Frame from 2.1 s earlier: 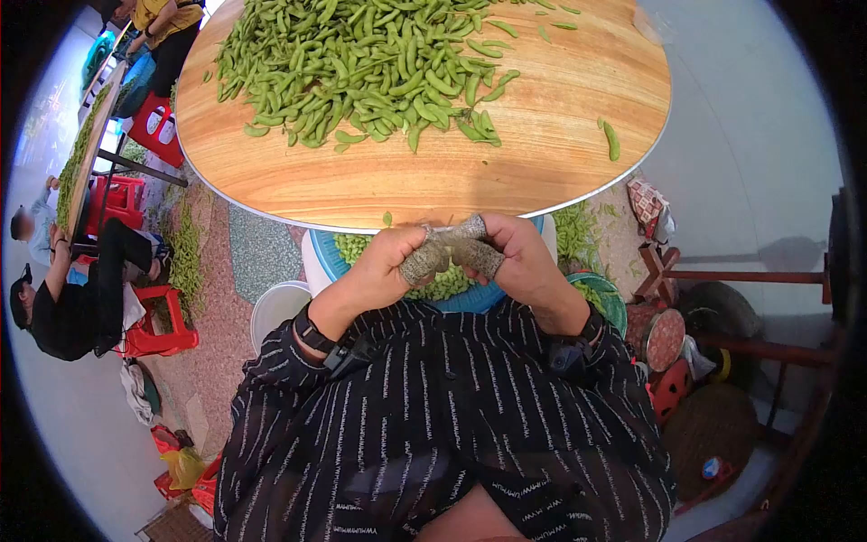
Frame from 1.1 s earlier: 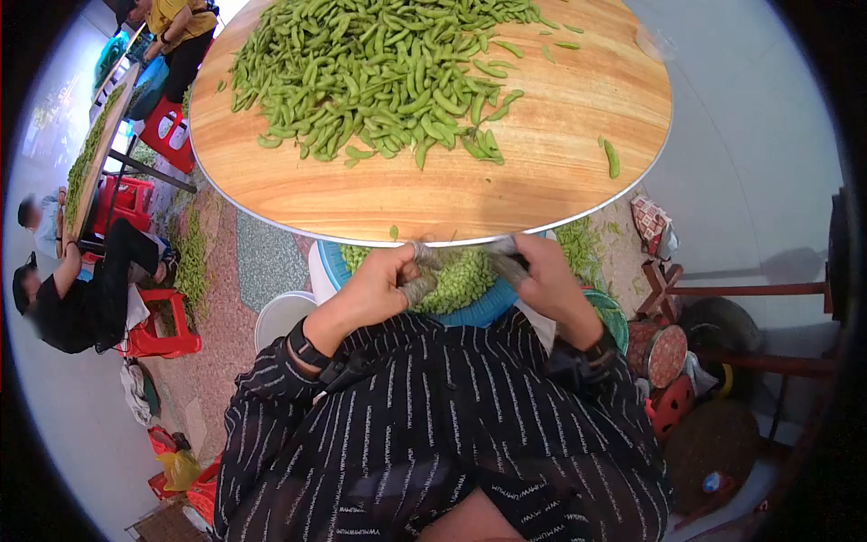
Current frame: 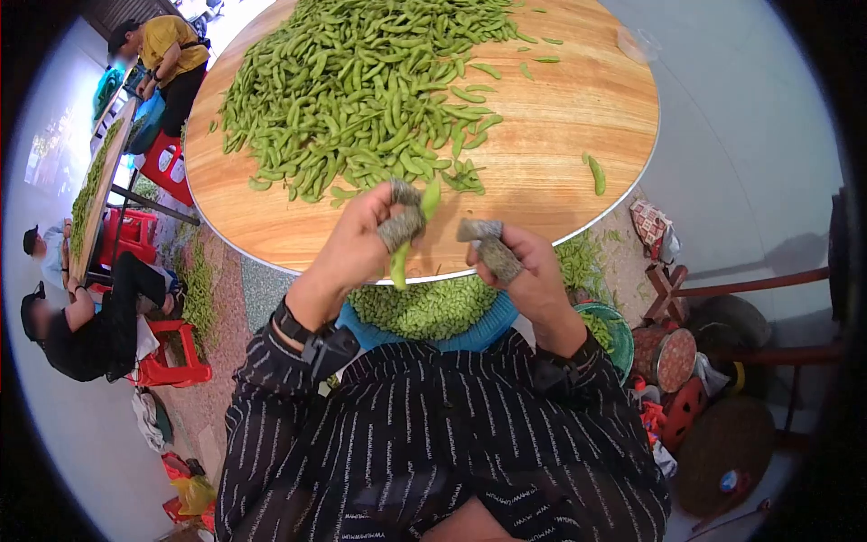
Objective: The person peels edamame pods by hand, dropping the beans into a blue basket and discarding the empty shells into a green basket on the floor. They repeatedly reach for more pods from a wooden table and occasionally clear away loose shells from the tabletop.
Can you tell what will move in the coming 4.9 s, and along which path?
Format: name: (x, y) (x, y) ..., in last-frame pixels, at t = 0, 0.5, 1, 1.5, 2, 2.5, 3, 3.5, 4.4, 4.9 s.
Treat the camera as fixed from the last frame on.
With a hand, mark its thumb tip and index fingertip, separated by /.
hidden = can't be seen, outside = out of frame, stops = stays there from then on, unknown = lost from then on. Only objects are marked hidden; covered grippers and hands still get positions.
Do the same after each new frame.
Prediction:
green edamame pod: (429, 201) (421, 218) (423, 217) (428, 212) (422, 226) (410, 252) (423, 295) hidden hidden hidden
green edamame pod: (398, 267) (377, 281) (374, 273) hidden hidden hidden (379, 240) (387, 235) (409, 228) (423, 240)
left hand: (424, 214)/(421, 210) (409, 239)/(413, 223) (406, 234)/(414, 224) (417, 243)/(407, 226) (392, 217)/(413, 244) (386, 229)/(411, 251) (416, 309)/(424, 294) (401, 242)/(381, 224) (406, 263)/(400, 240) (395, 285)/(399, 254)
right hand: (484, 250)/(467, 235) (443, 236)/(433, 233) (440, 227)/(430, 224) (442, 219)/(430, 218) (438, 240)/(427, 234) (425, 265)/(422, 253) (430, 312)/(424, 302) (592, 328)/(593, 317) (436, 239)/(429, 220) (432, 250)/(424, 244)

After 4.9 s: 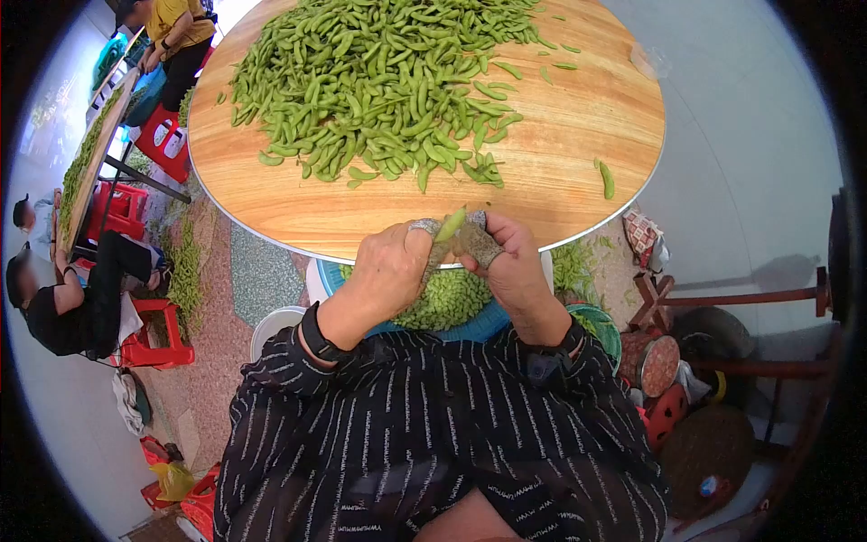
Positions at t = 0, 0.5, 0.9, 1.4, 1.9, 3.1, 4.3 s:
green edamame pod: (450, 226) (444, 235) (449, 231) (460, 243) hidden hidden hidden
left hand: (415, 270)/(425, 238) (424, 223)/(440, 243) (450, 237)/(452, 235) (438, 285)/(447, 259) (419, 153)/(427, 140) (433, 234)/(446, 207) (445, 236)/(448, 221)
right hand: (462, 236)/(454, 229) (459, 247)/(452, 235) (455, 244)/(453, 239) (475, 245)/(469, 240) (590, 306)/(588, 296) (485, 224)/(477, 211) (470, 243)/(471, 233)

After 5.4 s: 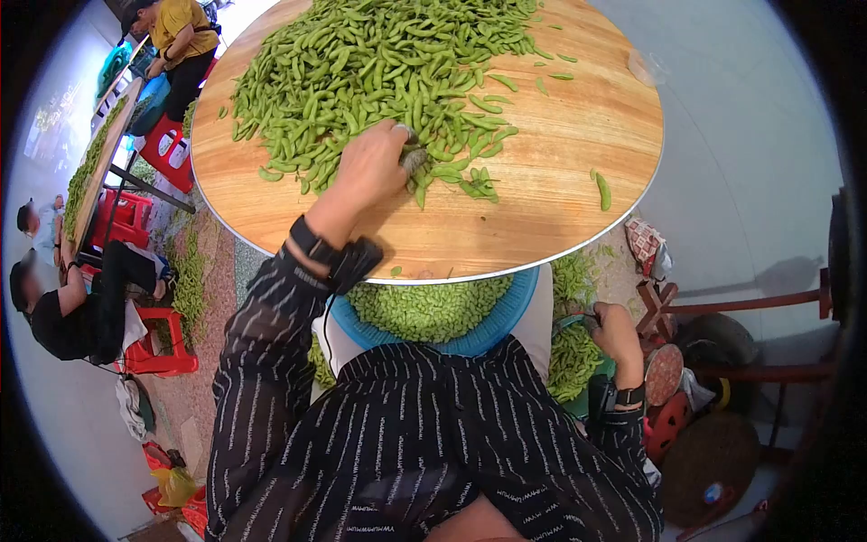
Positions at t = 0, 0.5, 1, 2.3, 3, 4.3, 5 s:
handful of green edamame pods: hidden (420, 151) (434, 203) (445, 242) (440, 247) (446, 257) (451, 266)
left hand: (416, 149)/(411, 141) (403, 151)/(403, 144) (427, 227)/(421, 196) (431, 257)/(429, 243) (430, 264)/(423, 237) (435, 278)/(436, 265) (441, 286)/(447, 266)
right hand: (596, 325)/(595, 317) (504, 284)/(502, 273) (484, 238)/(467, 228) (459, 251)/(450, 247) (445, 261)/(440, 261) (453, 273)/(451, 274) (453, 281)/(440, 271)

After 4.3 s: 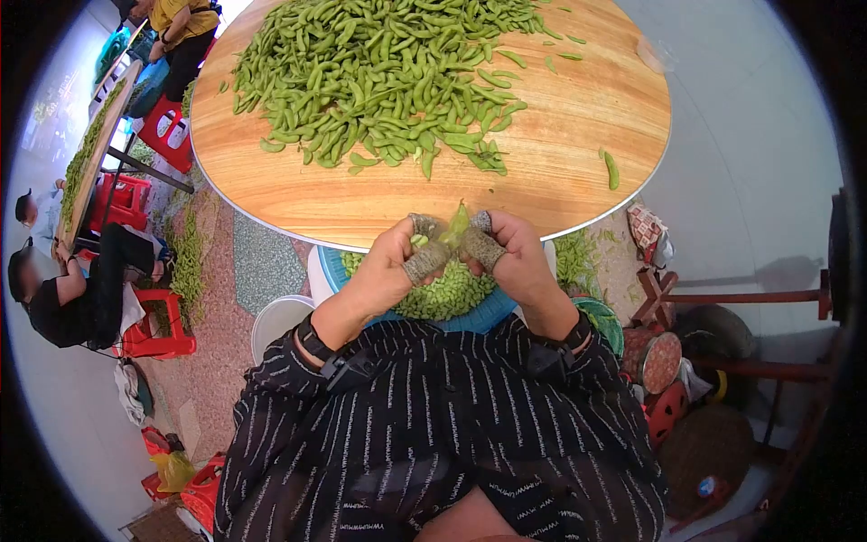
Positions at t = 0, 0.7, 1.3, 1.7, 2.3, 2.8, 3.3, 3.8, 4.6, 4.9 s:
handful of green edamame pods: (455, 226) (461, 235) (447, 221) (458, 230) (454, 246) (452, 249) (455, 249) (454, 247) (453, 245) (460, 243)
left hand: (443, 248)/(444, 235) (450, 256)/(455, 236) (441, 231)/(435, 237) (446, 246)/(443, 250) (437, 259)/(438, 267) (444, 266)/(450, 256) (444, 267)/(449, 257) (438, 269)/(450, 248) (437, 266)/(434, 246) (429, 270)/(429, 246)
right hand: (462, 243)/(459, 244) (463, 250)/(449, 240) (475, 250)/(453, 221) (456, 243)/(450, 241) (460, 263)/(447, 250) (454, 264)/(443, 255) (452, 265)/(438, 249) (463, 262)/(440, 252) stops

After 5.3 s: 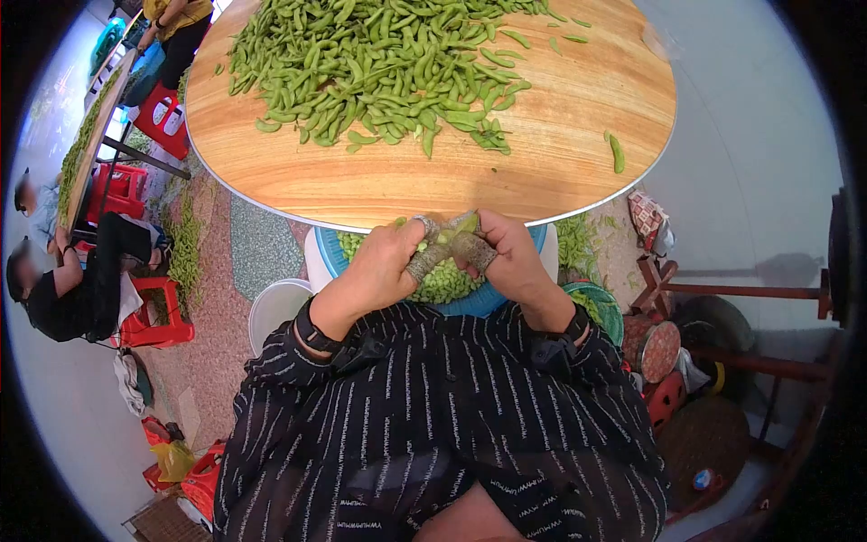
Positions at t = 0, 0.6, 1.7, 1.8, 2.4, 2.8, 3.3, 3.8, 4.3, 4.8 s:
handful of green edamame pods: (455, 230) (446, 221) (458, 218) (460, 221) (454, 222) (461, 219) (458, 228) (543, 245) hidden hidden
left hand: (430, 257)/(432, 235) (444, 233)/(439, 239) (440, 242)/(435, 226) (445, 250)/(442, 234) (440, 242)/(442, 236) (431, 240)/(441, 235) (433, 247)/(440, 231) (439, 274)/(451, 262) (434, 105)/(432, 96) (427, 54)/(425, 40)
right hand: (457, 244)/(445, 234) (457, 237)/(455, 221) (454, 233)/(445, 224) (454, 235)/(445, 226) (455, 238)/(443, 231) (463, 230)/(453, 228) (457, 243)/(448, 236) (542, 255)/(540, 243) (596, 312)/(602, 307) (570, 281)/(570, 277)

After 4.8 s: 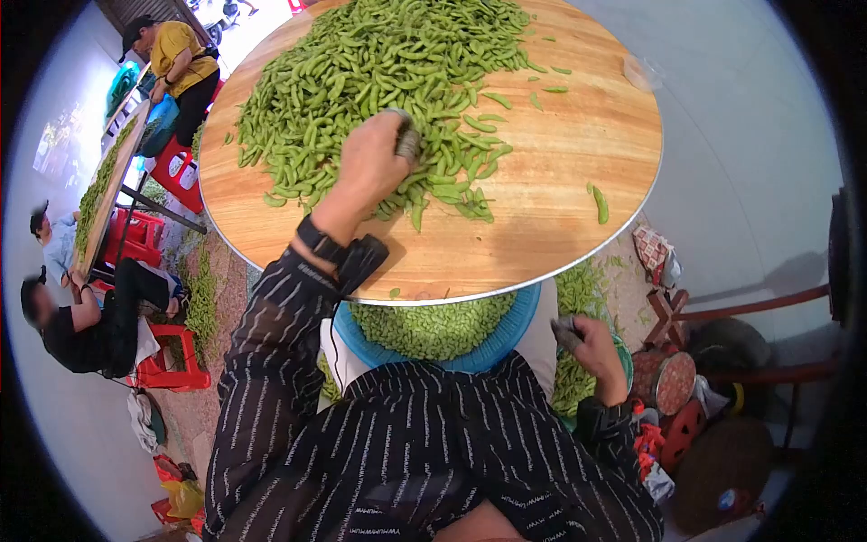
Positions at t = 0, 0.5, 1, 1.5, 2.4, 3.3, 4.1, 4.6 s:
handful of green edamame pods: hidden (439, 252) (439, 273) (443, 276) (445, 274) (438, 277) (445, 277) (443, 290)
left hand: (406, 136)/(403, 122) (435, 264)/(427, 235) (432, 287)/(427, 278) (430, 294)/(428, 283) (436, 295)/(439, 287) (428, 306)/(433, 283) (426, 301)/(423, 282) (420, 280)/(437, 295)
right hand: (560, 334)/(561, 330) (461, 253)/(448, 237) (458, 276)/(452, 270) (459, 286)/(448, 286) (461, 290)/(449, 280) (458, 292)/(449, 284) (456, 290)/(448, 283) (452, 298)/(445, 292)

